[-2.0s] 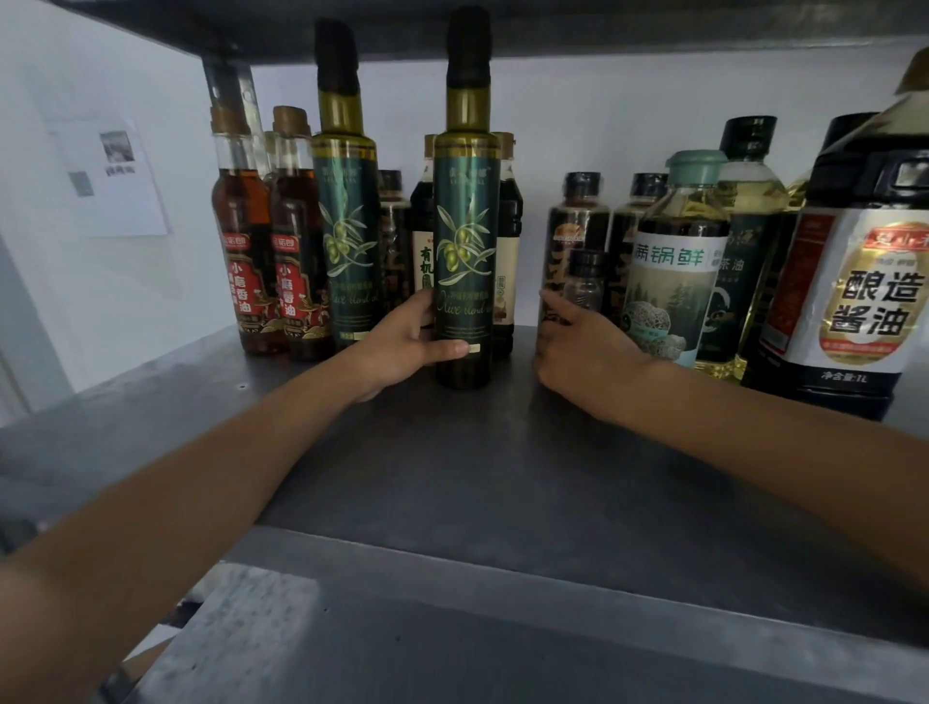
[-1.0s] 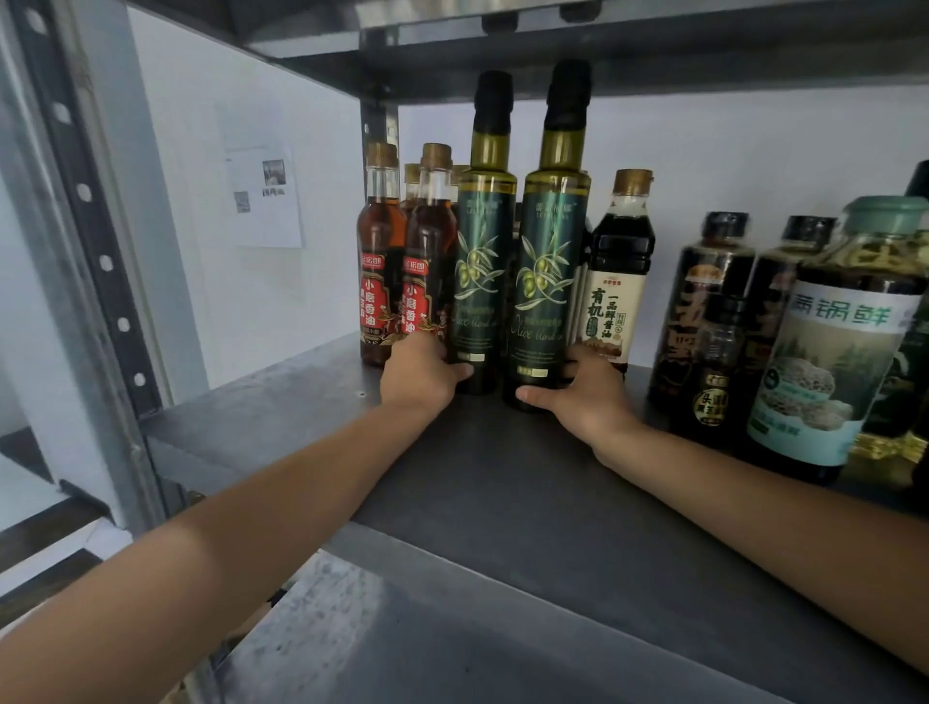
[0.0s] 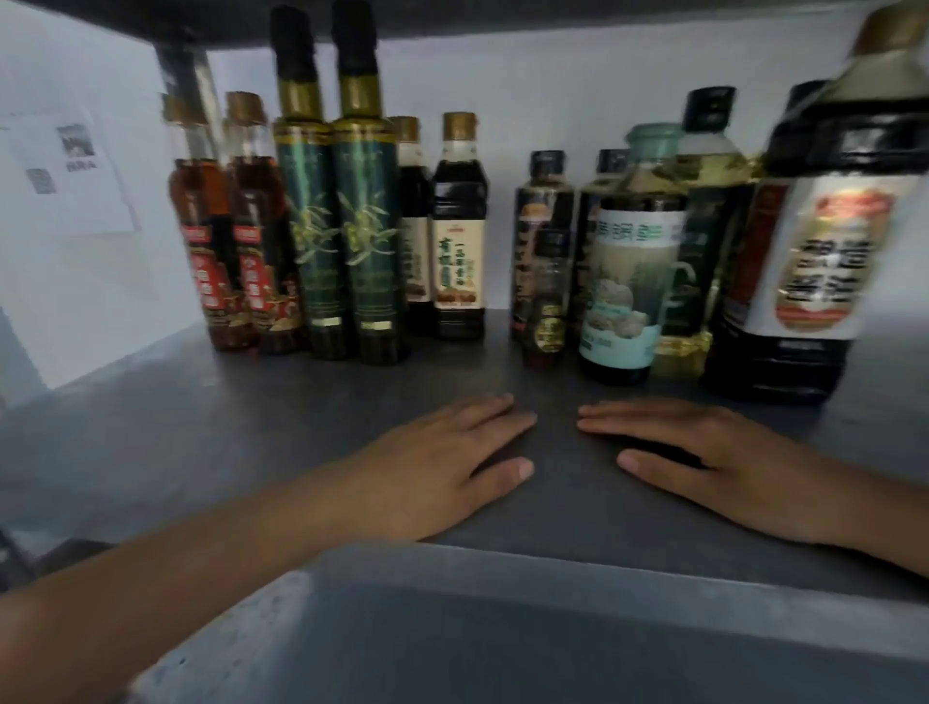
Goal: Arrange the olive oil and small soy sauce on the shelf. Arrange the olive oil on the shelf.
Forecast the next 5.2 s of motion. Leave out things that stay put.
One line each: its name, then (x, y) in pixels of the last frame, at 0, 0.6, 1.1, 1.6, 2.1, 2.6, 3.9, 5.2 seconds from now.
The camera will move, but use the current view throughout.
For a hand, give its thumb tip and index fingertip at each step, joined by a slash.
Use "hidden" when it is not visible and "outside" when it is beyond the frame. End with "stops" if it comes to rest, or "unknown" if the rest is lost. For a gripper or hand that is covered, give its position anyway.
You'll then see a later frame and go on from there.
left hand: (533, 459)/(545, 398) outside outside outside outside outside outside outside
right hand: (616, 448)/(564, 417) outside outside outside outside unknown

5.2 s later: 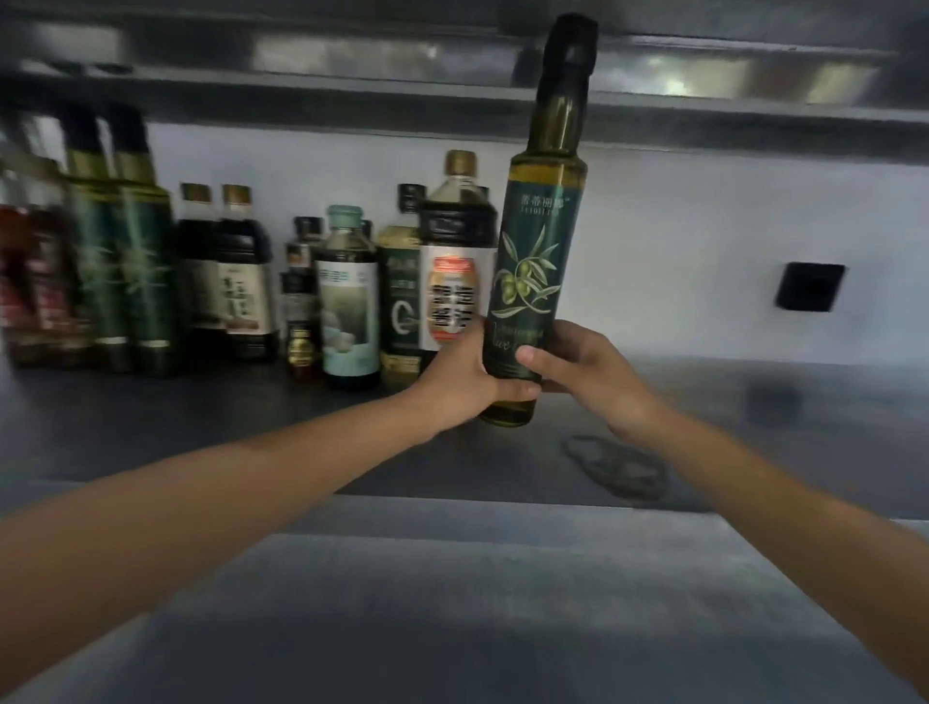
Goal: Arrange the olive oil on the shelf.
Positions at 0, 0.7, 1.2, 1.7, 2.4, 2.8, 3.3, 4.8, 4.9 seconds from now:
green-label olive oil bottle: (533, 250) (192, 265) (206, 258) stops
small black-capped bottle with round yellow-green label: (299, 328) (299, 328) (299, 328) (299, 328) (299, 328) (299, 328) (306, 324) (261, 326) (261, 326)
teal-capped soy sauce bottle: (348, 302) (348, 302) (348, 302) (348, 302) (348, 302) (348, 302) (345, 299) (308, 297) (308, 297)
left hand: (539, 391)/(520, 328) (242, 366)/(231, 328) (237, 350)/(224, 323) (236, 340)/(206, 344) (148, 317)/(114, 325) (240, 345)/(231, 328) (321, 355)/(300, 337) (327, 411)/(349, 384) (328, 410)/(351, 384)
right hand: (517, 352)/(510, 333) (232, 357)/(256, 334) (262, 361)/(275, 335) (242, 367)/(261, 334) (206, 359)/(235, 323) (301, 391)/(315, 366) (330, 374)/(367, 330) (447, 382)/(478, 347) (441, 382)/(472, 347)

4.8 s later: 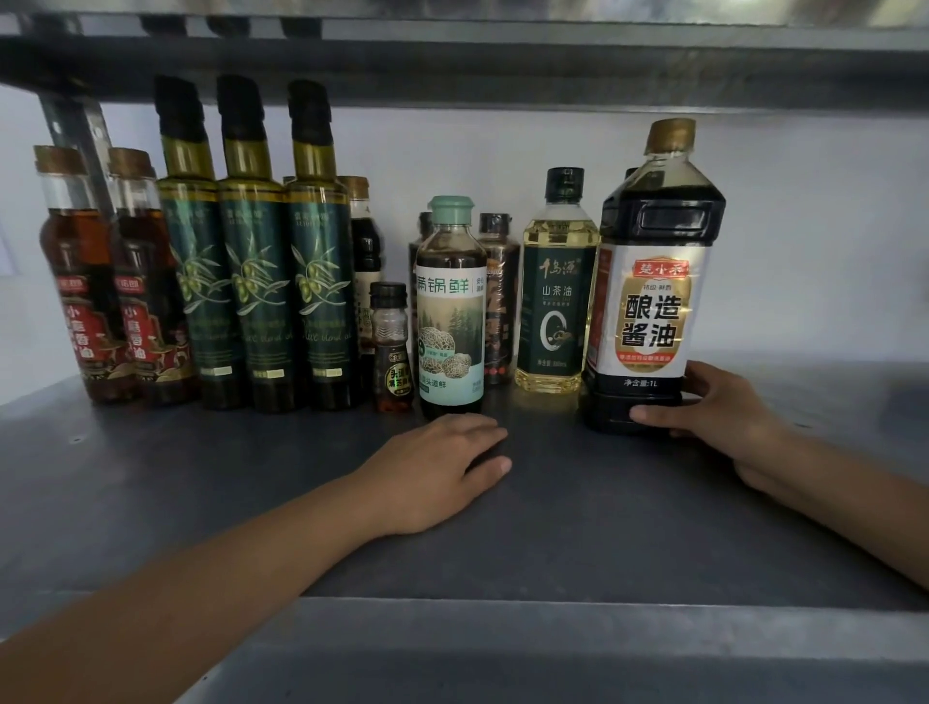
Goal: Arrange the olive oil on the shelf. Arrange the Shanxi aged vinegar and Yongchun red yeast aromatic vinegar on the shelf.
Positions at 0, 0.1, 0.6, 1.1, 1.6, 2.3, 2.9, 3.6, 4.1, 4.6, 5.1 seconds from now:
large gold-capped soy sauce bottle: (650, 287) (644, 287) (564, 285) (556, 285) (556, 285) (556, 285) (556, 285) hidden hidden hidden hidden
camellia oil bottle with dark green label: hidden hidden (636, 286) (636, 286) (636, 287) (641, 298) (641, 308) stops
left hand: (510, 459)/(512, 417) (510, 457)/(514, 418) (509, 456)/(513, 420) (507, 456)/(513, 420) (507, 456)/(513, 420) (506, 454)/(512, 418) (570, 465)/(549, 445) outside outside outside outside
right hand: (630, 412)/(648, 364) (623, 412)/(641, 364) (551, 405)/(570, 358) (627, 369)/(685, 334) (618, 374)/(633, 330) (626, 400)/(645, 342) (696, 482)/(683, 471) outside outside outside outside

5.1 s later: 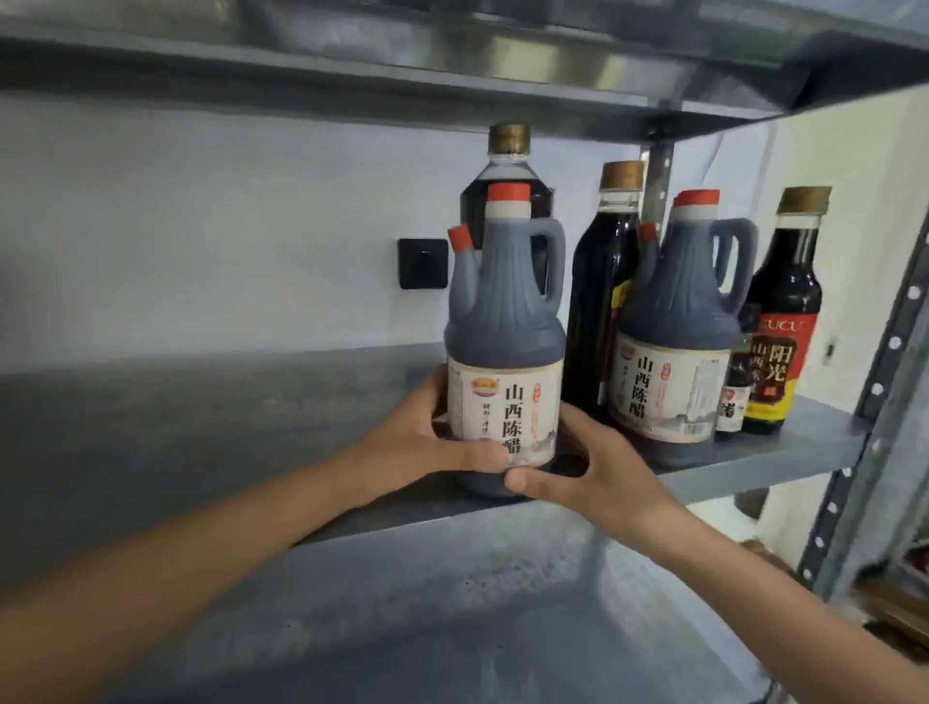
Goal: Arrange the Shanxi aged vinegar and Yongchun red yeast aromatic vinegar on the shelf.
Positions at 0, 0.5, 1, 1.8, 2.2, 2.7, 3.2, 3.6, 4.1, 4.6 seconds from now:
red-capped Shanxi vinegar jug: (504, 351) (402, 355) (366, 352) (315, 339) (300, 319) (302, 302) stops
tall Yongchun red yeast vinegar bottle: (505, 240) (505, 240) (492, 285) (432, 283) (400, 277) (385, 270) (375, 267) stops
red-capped Shanxi vinegar jug: (676, 337) (676, 337) (676, 337) (676, 337) (676, 337) (676, 337) (676, 337) (676, 337) (676, 337) (647, 341)
left hand: (517, 459)/(498, 373) (416, 453)/(393, 375) (381, 446)/(359, 376) (329, 437)/(325, 368) (307, 406)/(317, 352) (298, 370)/(306, 342) (281, 403)/(252, 430) (366, 450)/(354, 423) (577, 448)/(549, 399) (619, 451)/(591, 389)
right hand: (500, 477)/(510, 400) (510, 416)/(527, 356) (456, 405)/(509, 351) (415, 405)/(434, 348) (386, 395)/(403, 344) (372, 376)/(393, 334) (389, 378)/(405, 347) (490, 461)/(467, 432) (664, 443)/(722, 388) (633, 449)/(657, 384)

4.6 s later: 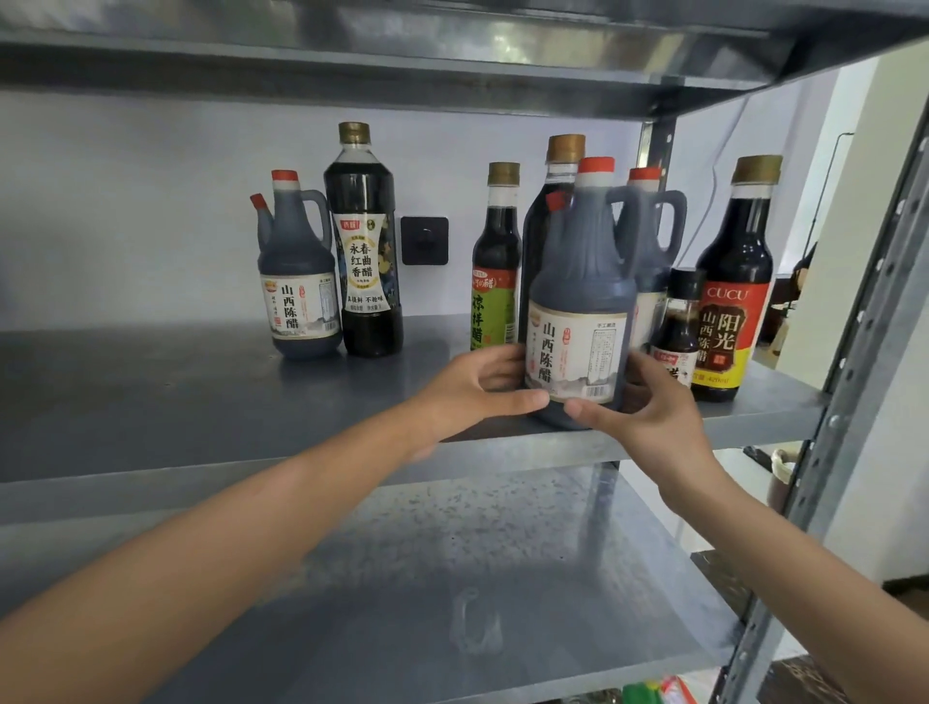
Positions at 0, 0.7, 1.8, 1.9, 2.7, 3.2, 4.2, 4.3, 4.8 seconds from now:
red-capped Shanxi vinegar jug: (581, 305) (426, 302) (379, 292) (371, 291) (273, 290) (265, 286) (259, 286) (238, 284) (194, 279)
vinegar bottle with red and yellow label: (540, 261) (540, 261) (529, 267) (525, 266) (396, 265) (359, 263) stops
left hand: (546, 402)/(536, 351) (434, 398)/(433, 341) (383, 373)/(384, 324) (378, 370)/(375, 324) (293, 367)/(289, 322) (293, 357)/(278, 320) (284, 355)/(272, 320) (268, 355)/(254, 320) (234, 339)/(213, 312)
right hand: (562, 402)/(596, 347) (475, 381)/(490, 348) (517, 378)/(536, 333) (515, 376)/(531, 336) (388, 370)/(418, 332) (355, 361)/(387, 324) (362, 364)/(386, 329) stops

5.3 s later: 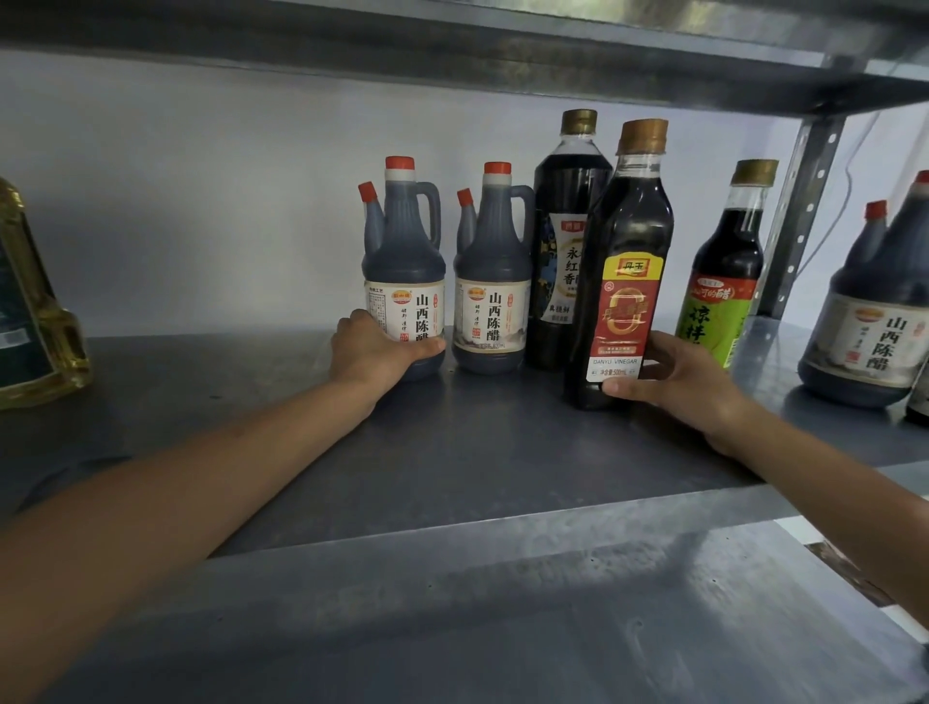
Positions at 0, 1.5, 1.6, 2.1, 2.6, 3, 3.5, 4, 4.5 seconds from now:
red-capped Shanxi vinegar jug: (404, 279) (344, 283) stops
vinegar bottle with red and yellow label: (621, 270) (691, 265) (697, 264) (756, 266) (750, 261) (734, 257) stops
slim vinegar bottle with lime-green label: (724, 273) (724, 273) (724, 273) (724, 273) (669, 264) (649, 263) (660, 264) stops
red-capped Shanxi vinegar jug: (878, 298) (878, 298) (878, 298) (878, 298) (878, 298) (878, 298) (878, 298) (855, 292) (837, 291)
small black-capped vinegar bottle with white label: outside outside outside outside outside outside outside (912, 356) (898, 352)
left hand: (452, 338)/(393, 318) (655, 360)/(637, 335) (663, 357)/(642, 334) (692, 325)/(650, 310) (660, 333)/(627, 315) (641, 334)/(601, 316) (839, 384)/(804, 319) (882, 351)/(827, 295) (864, 369)/(813, 313)
right hand: (603, 388)/(611, 343) (690, 339)/(692, 312) (707, 355)/(694, 318) (720, 372)/(722, 332) (722, 356)/(723, 323) (705, 357)/(703, 326) outside (916, 401)/outside (906, 403)/(915, 364)

